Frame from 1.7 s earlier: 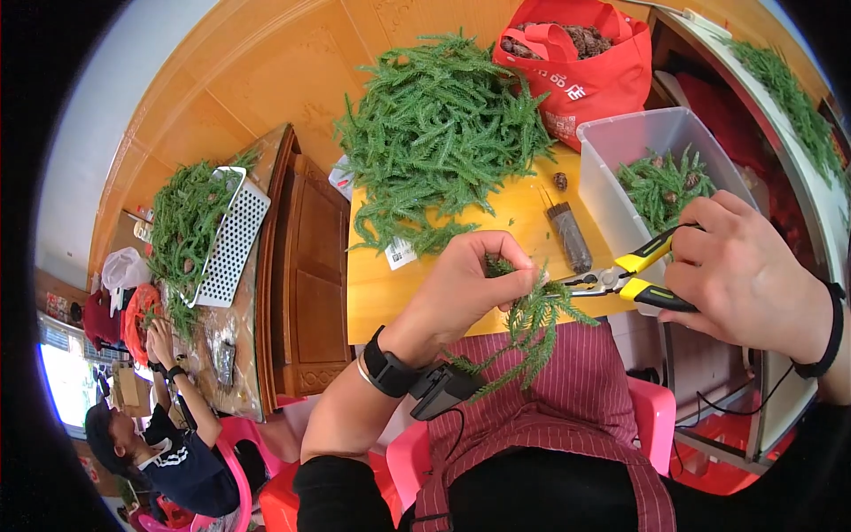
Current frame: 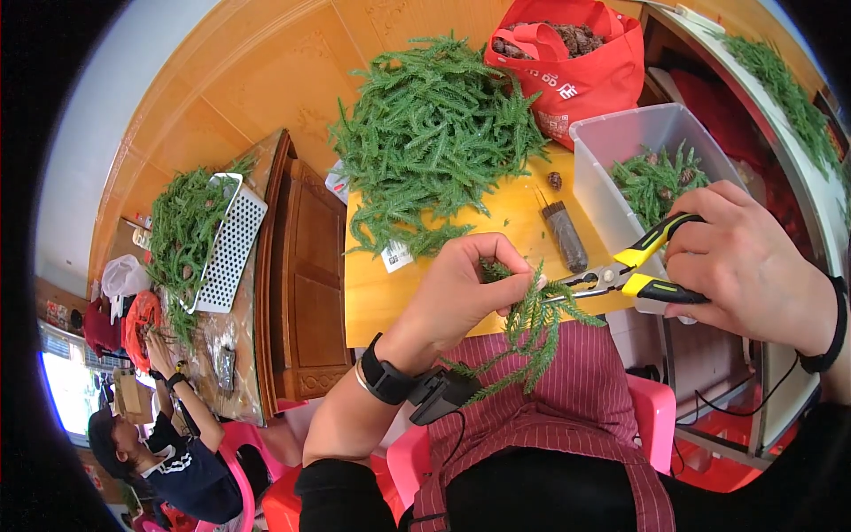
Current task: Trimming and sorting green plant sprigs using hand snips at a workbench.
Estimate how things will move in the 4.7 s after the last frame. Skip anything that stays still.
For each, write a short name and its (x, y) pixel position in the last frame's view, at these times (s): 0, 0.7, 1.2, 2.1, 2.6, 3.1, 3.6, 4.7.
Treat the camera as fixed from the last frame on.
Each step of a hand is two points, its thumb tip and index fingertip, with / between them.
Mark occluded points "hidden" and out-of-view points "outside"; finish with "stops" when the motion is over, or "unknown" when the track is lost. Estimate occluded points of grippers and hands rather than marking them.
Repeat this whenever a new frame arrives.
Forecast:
yellow and black needle-nose pliers: (628, 273) (625, 276) (615, 275) (558, 282) (568, 284) (573, 294) (565, 289) (563, 293)
green artificial pine sprig: (532, 317) (534, 311) (529, 294) (491, 259) (498, 277) (507, 279) (504, 269) (488, 250)
left hand: (536, 280)/(524, 275) (530, 275)/(523, 272) (516, 294)/(515, 255) (498, 263)/(483, 231) (470, 258)/(474, 226) (494, 291)/(489, 272) (493, 289)/(487, 278) (480, 272)/(477, 264)
right hand: (686, 312)/(692, 275) (681, 318)/(687, 287) (651, 318)/(653, 287) (565, 337)/(581, 314) (573, 332)/(584, 314) (580, 339)/(585, 325) (581, 336)/(576, 329) (579, 335)/(563, 338)

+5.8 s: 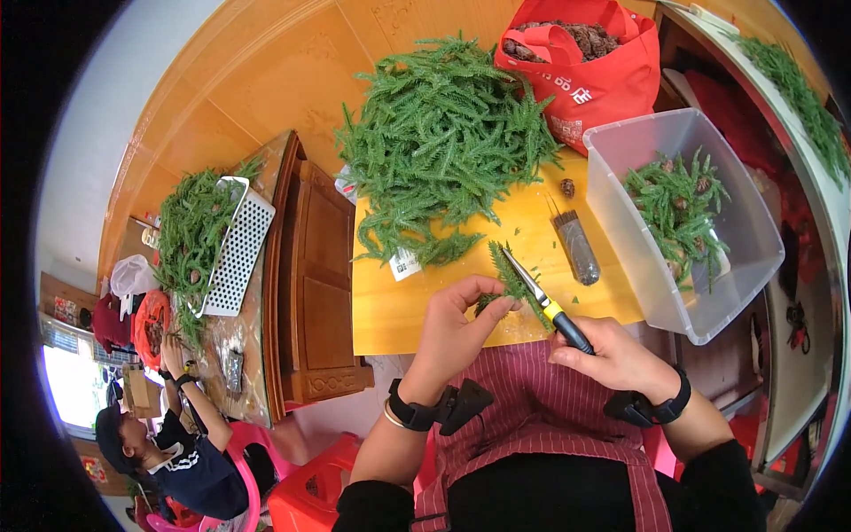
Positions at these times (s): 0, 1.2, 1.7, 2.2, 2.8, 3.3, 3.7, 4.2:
yellow and black needle-nose pliers: (549, 309) (564, 278) (545, 274) stops
green artificial pine sprig: (508, 286) (479, 294) (479, 289) (463, 272) (438, 255) stops
small brown pine cone: (568, 188) (568, 188) (568, 188) (568, 188) (568, 188) (568, 188) (566, 186) (539, 216)
wrapped bundle of brown wires: (576, 247) (576, 247) (576, 247) (576, 247) (568, 232) (569, 251) stops
thin brown wire: hidden hidden hidden hidden hidden hidden (452, 232) (483, 280)
left hand: (505, 302)/(503, 293) (468, 285)/(469, 277) (474, 299)/(473, 284) (463, 295)/(456, 268) (510, 249)/(502, 226) (522, 213)/(524, 217) (433, 211)/(444, 211) (480, 260)/(483, 243)
right hand: (554, 357)/(566, 349) (568, 318)/(581, 327) (565, 319)/(571, 302) (570, 331)/(572, 307) (573, 251)/(580, 213) (570, 271)/(565, 233) (552, 212)/(562, 191) (542, 238)/(547, 232)

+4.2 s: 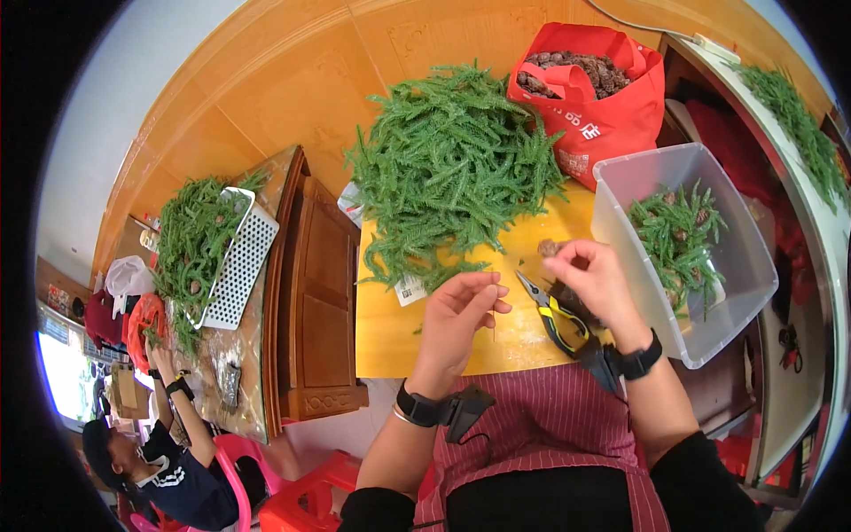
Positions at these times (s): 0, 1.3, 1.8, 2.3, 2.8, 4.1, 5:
small brown pine cone: (548, 249) (546, 305) (536, 303) (545, 309) (553, 316) (545, 315) (542, 331)
thin brown wire: (492, 309) (542, 344) (575, 288) (560, 295) (560, 304) (552, 314) (544, 323)
left hand: (490, 290)/(493, 273) (529, 313)/(533, 285) (536, 319)/(526, 282) (545, 329)/(538, 289) (538, 320)/(544, 294) (517, 313)/(523, 299) (513, 327)/(527, 316)
right hand: (549, 269)/(553, 263) (565, 322)/(554, 323) (586, 300)/(579, 295) (571, 305)/(574, 298) (571, 307)/(567, 297) (562, 314)/(557, 309) (554, 325)/(549, 318)

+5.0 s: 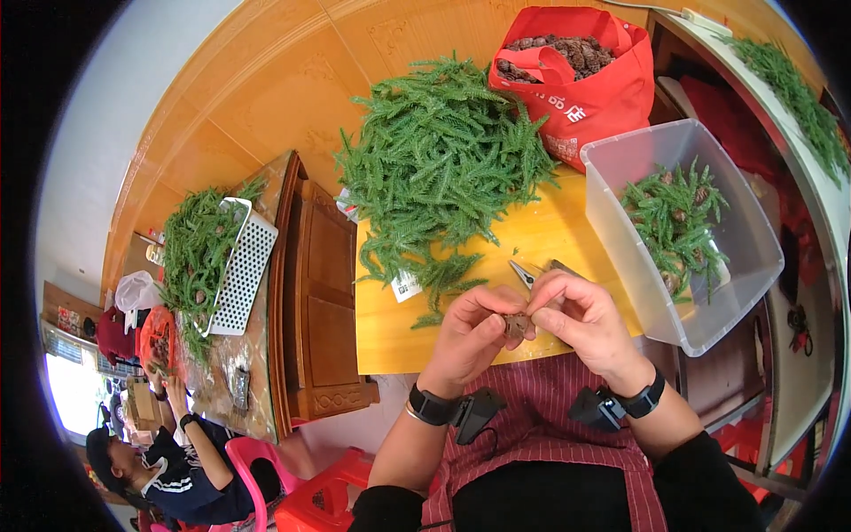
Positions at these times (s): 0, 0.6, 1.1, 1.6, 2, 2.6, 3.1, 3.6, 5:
small brown pine cone: (517, 326) (517, 327) (512, 313) (514, 316) (523, 338) (522, 324) (519, 335) (521, 343) (516, 323)
thin brown wire: (528, 315) (524, 319) (498, 297) (506, 298) (523, 323) (527, 303) (532, 326) (533, 329) (527, 301)
left hand: (496, 320)/(511, 309) (502, 325)/(513, 312) (506, 310)/(517, 287) (510, 317)/(528, 294) (516, 339)/(538, 320) (518, 333)/(512, 310) (525, 350)/(510, 327) (525, 355)/(516, 330) (516, 329)/(510, 306)
right hand: (539, 317)/(534, 310) (538, 320)/(534, 309) (537, 315)/(537, 309) (538, 317)/(538, 309) (539, 346)/(524, 320) (542, 343)/(517, 300) (545, 349)/(521, 312) (544, 322)/(535, 318) (550, 335)/(550, 324)

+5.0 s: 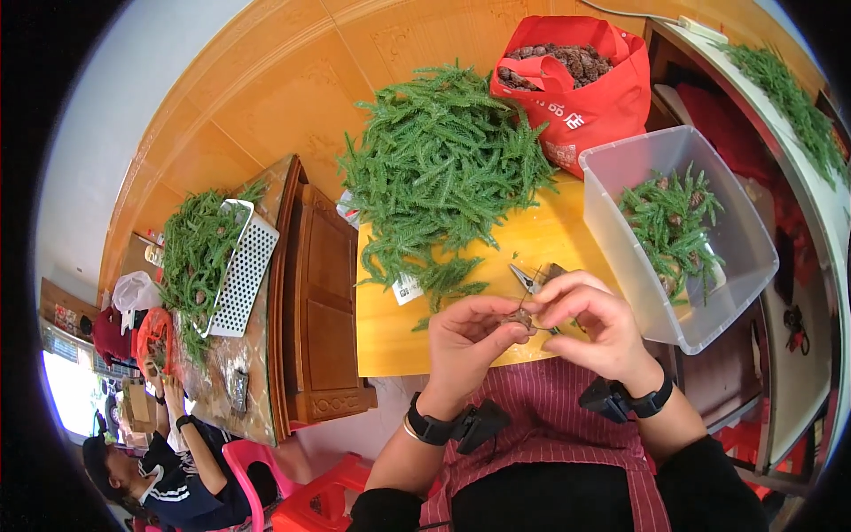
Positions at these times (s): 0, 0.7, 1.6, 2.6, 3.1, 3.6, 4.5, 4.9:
yellow and black needle-nose pliers: (545, 299) (545, 299) (545, 299) (545, 299) (545, 299) (544, 298) (541, 313) (580, 320)
small brown pine cone: (517, 322) (517, 329) (522, 334) (529, 329) (530, 321) (514, 309) (478, 308) (485, 307)
thin brown wire: (528, 301) (529, 319) (537, 328) (543, 321) (544, 307) (519, 289) (487, 293) (488, 291)
left hand: (518, 327)/(511, 305) (527, 336)/(521, 310) (531, 348)/(523, 322) (540, 343)/(527, 323) (540, 337)/(532, 314) (510, 315)/(511, 289) (471, 313)/(469, 293) (477, 309)/(479, 288)
right hand: (551, 333)/(551, 322) (544, 321)/(553, 318) (543, 335)/(549, 326) (546, 331)/(554, 326) (549, 313)/(558, 310) (554, 339)/(557, 286) (559, 341)/(561, 313) (583, 357)/(595, 339)

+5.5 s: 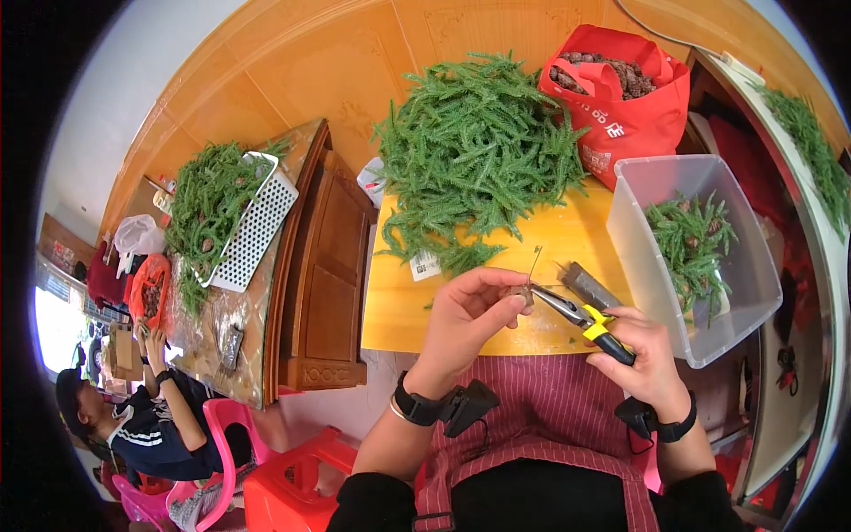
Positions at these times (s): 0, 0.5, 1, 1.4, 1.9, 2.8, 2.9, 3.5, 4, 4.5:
yellow and black needle-nose pliers: (593, 325) (593, 324) (594, 322) (589, 323) (580, 327) (576, 326) (574, 328) (577, 327) (571, 336) (582, 334)
left hand: (517, 303)/(521, 279) (523, 305)/(520, 276) (503, 282)/(526, 283) (515, 285)/(517, 271) (521, 299)/(511, 277) (520, 298)/(514, 284) (518, 297)/(514, 287) (524, 304)/(510, 291) stops
right hand: (589, 361)/(600, 344) (589, 358)/(608, 345) (588, 355)/(609, 344) (580, 355)/(598, 346) (583, 363)/(580, 362) (569, 364)/(584, 353) (565, 368)/(580, 357) (582, 366)/(576, 358) (577, 368)/(570, 369) (584, 370)/(576, 367)

